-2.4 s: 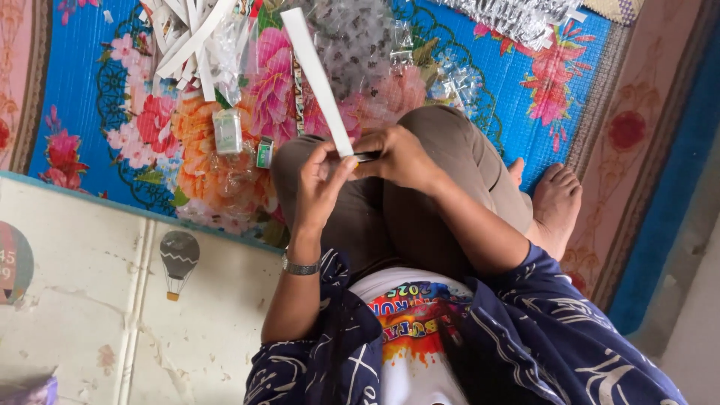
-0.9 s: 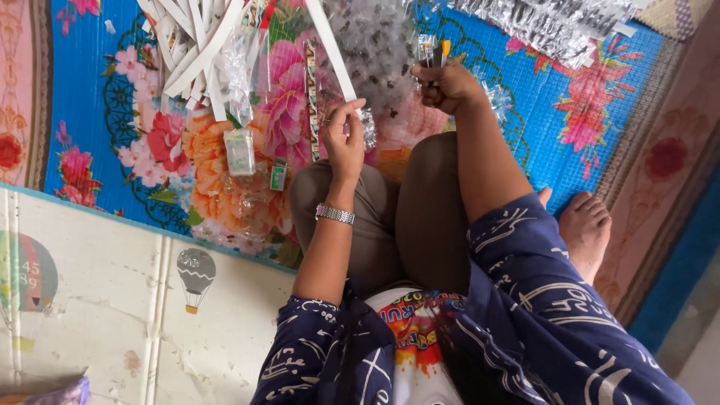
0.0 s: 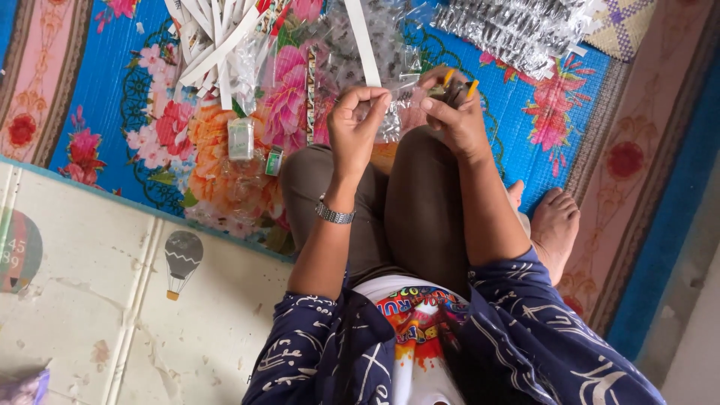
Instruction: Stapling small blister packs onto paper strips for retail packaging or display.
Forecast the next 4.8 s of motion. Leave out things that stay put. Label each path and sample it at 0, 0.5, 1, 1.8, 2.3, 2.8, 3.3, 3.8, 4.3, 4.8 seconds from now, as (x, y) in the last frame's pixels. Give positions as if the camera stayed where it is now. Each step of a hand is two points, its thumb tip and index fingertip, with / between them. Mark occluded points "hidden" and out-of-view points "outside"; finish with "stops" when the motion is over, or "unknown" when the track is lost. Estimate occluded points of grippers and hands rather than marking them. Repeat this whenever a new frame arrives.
yellow and metal stapler: (457, 91) (477, 95) (477, 108) (472, 111) (467, 112) (470, 106) (482, 116) (477, 112) (473, 99) (495, 86)
white paper strip: (363, 43) (371, 50) (408, 67) (425, 71) (433, 73) (442, 75) (422, 76) (432, 79) (438, 78) (427, 75)
small clear blister pack: (405, 104) (414, 111) (421, 137) (422, 140) (425, 147) (430, 150) (422, 146) (429, 145) (426, 144) (427, 133)
left hand: (386, 100)/(386, 95) (404, 116)/(394, 86) (423, 135)/(425, 108) (422, 139)/(402, 88) (424, 137)/(413, 100) (431, 140)/(427, 136) (420, 137)/(417, 130) (425, 141)/(420, 132) (429, 138)/(422, 129) (418, 131)/(420, 121)
right hand: (426, 103)/(429, 85) (438, 103)/(441, 96) (435, 119)/(446, 117) (437, 123)/(452, 107) (437, 124)/(450, 128) (437, 118)/(453, 116) (461, 141)/(467, 110) (455, 139)/(465, 109) (438, 115)/(453, 114) (455, 100)/(459, 99)

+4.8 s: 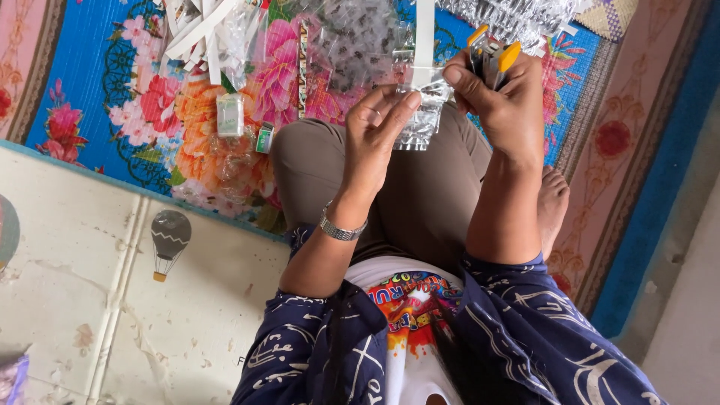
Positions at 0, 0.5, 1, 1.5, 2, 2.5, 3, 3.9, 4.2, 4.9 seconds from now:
yellow and metal stapler: (493, 58) (474, 69) (465, 70) (466, 79) (463, 82) (460, 82) (460, 82) (454, 82) (456, 89) (456, 89)
white paper strip: (424, 43) (420, 47) (421, 46) (416, 49) (411, 52) (419, 51) (433, 45) (432, 46) (424, 52) (425, 54)
small clear blister pack: (422, 107) (414, 111) (409, 107) (411, 115) (409, 118) (411, 118) (408, 116) (419, 120) (416, 127) (420, 122)
left hand: (413, 103)/(415, 94) (417, 104)/(416, 96) (415, 110)/(410, 97) (413, 110)/(410, 103) (397, 101)/(404, 100) (402, 104)/(402, 105) (416, 117)/(412, 106) (419, 119)/(415, 113) (405, 107)/(406, 115) (439, 136)/(425, 106)
right hand: (451, 72)/(455, 71) (436, 81)/(442, 76) (434, 83)/(443, 83) (431, 87)/(439, 88) (427, 94)/(436, 92) (425, 97)/(439, 95) (427, 92)/(438, 91) (422, 99)/(454, 107) (421, 107)/(449, 110) (429, 105)/(450, 107)

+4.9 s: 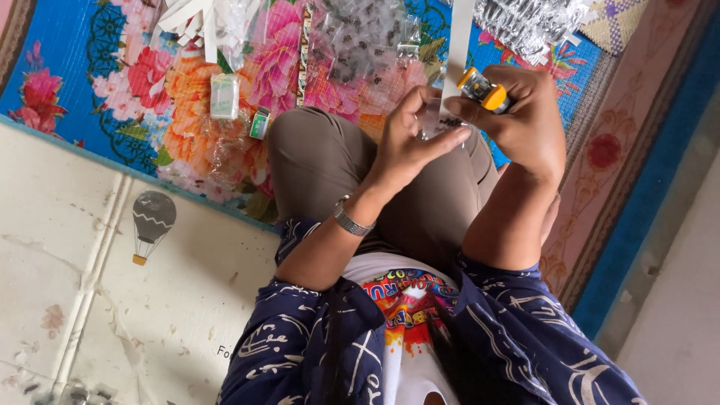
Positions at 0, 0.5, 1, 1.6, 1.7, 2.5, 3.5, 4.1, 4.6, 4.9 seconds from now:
yellow and metal stapler: (484, 91) (517, 80) (511, 82) (508, 87) (511, 87) (488, 111) (479, 104) (381, 105) (443, 54) (426, 58)
white paper strip: (458, 52) (489, 48) (498, 47) (492, 50) (492, 49) (488, 51) (513, 50) (353, 33) (314, 21) (327, 21)
small clear blister pack: (443, 121) (460, 130) (451, 123) (449, 125) (450, 125) (442, 123) (442, 115) hidden hidden hidden
left hand: (462, 138)/(451, 106) (440, 124)/(457, 114) (450, 132)/(449, 105) (442, 108)/(443, 114) (442, 111)/(444, 110) (443, 111)/(439, 108) (447, 107)/(443, 96) (373, 99)/(370, 90) (343, 58)/(352, 48) (352, 64)/(359, 56)
right hand: (453, 105)/(476, 109) (476, 95)/(495, 99) (470, 96)/(490, 103) (464, 103)/(484, 102) (464, 103)/(484, 101) (466, 142)/(471, 104) (456, 127)/(460, 94) (363, 118)/(365, 104) (427, 70)/(432, 73) (413, 75)/(420, 79)

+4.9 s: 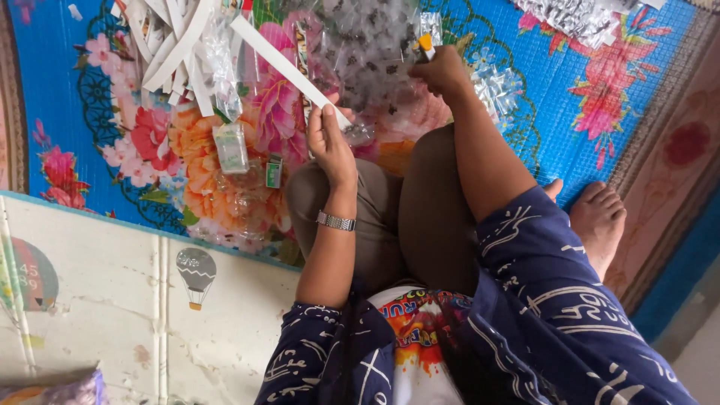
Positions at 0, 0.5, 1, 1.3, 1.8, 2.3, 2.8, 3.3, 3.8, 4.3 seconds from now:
yellow and metal stapler: (425, 48) (420, 40) (445, 60) (463, 109) (501, 199) (485, 245) (480, 220) (523, 191) (497, 186) (497, 190)
white paper strip: (289, 71) (297, 66) (300, 63) (328, 91) (379, 180) (401, 210) (401, 184) (444, 162) (420, 174) (403, 170)
small clear blister pack: hidden hidden (393, 86) (390, 135) (412, 235) (424, 290) (427, 261) (436, 236) (424, 245) (412, 238)
left hand: (328, 110)/(336, 96) (333, 110)/(334, 93) (339, 116)/(352, 97) (372, 144)/(374, 135) (416, 237)/(417, 236) (403, 311)/(445, 261) (406, 231)/(379, 205) (447, 259)/(428, 208) (412, 242)/(405, 237) (397, 230)/(396, 220)
right hand: (413, 72)/(422, 75) (403, 61)/(411, 62) (415, 79)/(421, 73) (417, 129)/(425, 123) (442, 208)/(449, 202) (440, 249)/(464, 258) (425, 230)/(441, 220) (452, 202)/(464, 196) (433, 200)/(447, 193) (487, 213)/(469, 173)

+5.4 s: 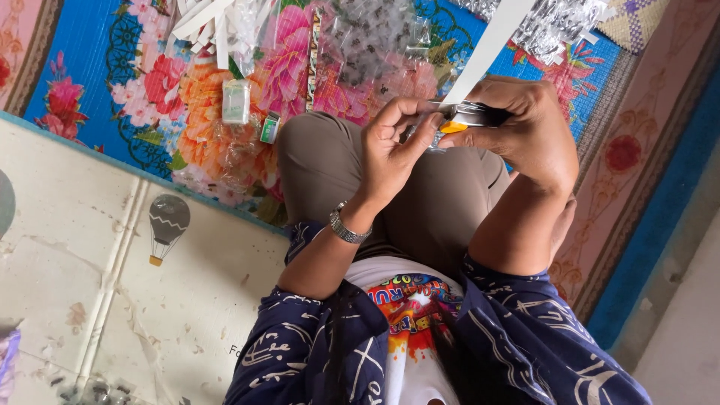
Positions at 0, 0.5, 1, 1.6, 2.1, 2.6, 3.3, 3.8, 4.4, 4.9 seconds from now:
yellow and metal stapler: (470, 116) (453, 113) (383, 92) (460, 15) outside (454, 6) (460, 71) (462, 133) (548, 175) (623, 178)
white paper strip: (486, 52) (473, 52) (348, 41) outside outside outside outside (410, 62) (475, 134) (489, 154)
small clear blister pack: (439, 130) (417, 117) hidden hidden hidden hidden hidden hidden hidden hidden
small clear blister pack: hidden hidden hidden hidden hidden (430, 27) (431, 36) (417, 124) (458, 200) (485, 217)
left hand: (439, 127)/(436, 111) (422, 130)/(416, 98) (369, 94)/(367, 80) (357, 46)/(351, 37) (372, 41)/(370, 38) (369, 46)/(370, 38) (423, 48)/(417, 38) (407, 117)/(408, 112) (458, 200)/(473, 186) (479, 228)/(502, 175)
right hand: (446, 145)/(458, 117) (433, 140)/(435, 107) (368, 108)/(371, 87) (442, 30)/(447, 36) (456, 7)/outside (442, 26)/(451, 17) (438, 56)/(436, 66) (426, 133)/(432, 129) (493, 174)/(499, 171) (538, 185)/(552, 187)

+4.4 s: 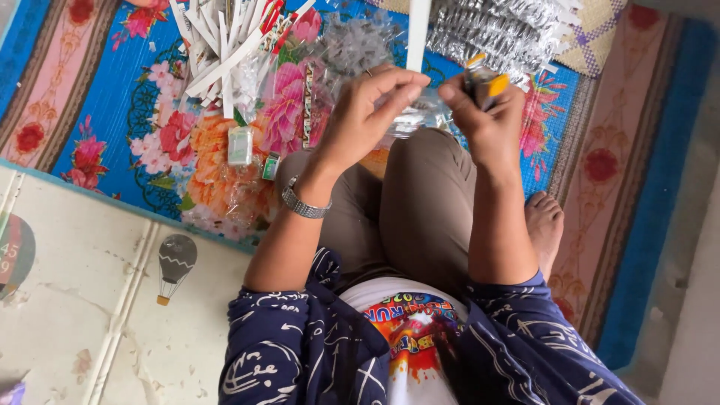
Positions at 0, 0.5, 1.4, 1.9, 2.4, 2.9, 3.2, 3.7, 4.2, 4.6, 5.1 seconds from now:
yellow and metal stapler: (484, 83) (516, 40) (483, 32) outside outside (548, 27) (489, 71) (407, 105) (424, 90) (421, 90) (423, 79)
white paper strip: (417, 36) (422, 24) outside outside outside outside (395, 1) (363, 31) (377, 20) (365, 29) (361, 34)
small clear blister pack: (422, 110) (436, 95) (407, 11) outside (445, 31) (425, 72) (400, 103) (354, 125) (364, 126) (356, 130) (362, 125)
left hand: (417, 94)/(427, 84) (427, 83)/(437, 51) outside outside outside (434, 37)/outside (395, 62)/(395, 61) (350, 64)/(355, 63) (356, 97)/(359, 101) (343, 94)/(349, 95) (342, 94)/(344, 88)
right hand: (445, 92)/(449, 91) (468, 67)/(477, 64) (428, 58)/(448, 52) (464, 29)/(474, 21) outside (473, 34)/(472, 31) (454, 107)/(446, 88) (367, 117)/(375, 106) (380, 98)/(393, 102) (374, 103)/(386, 108) (385, 99)/(400, 104)

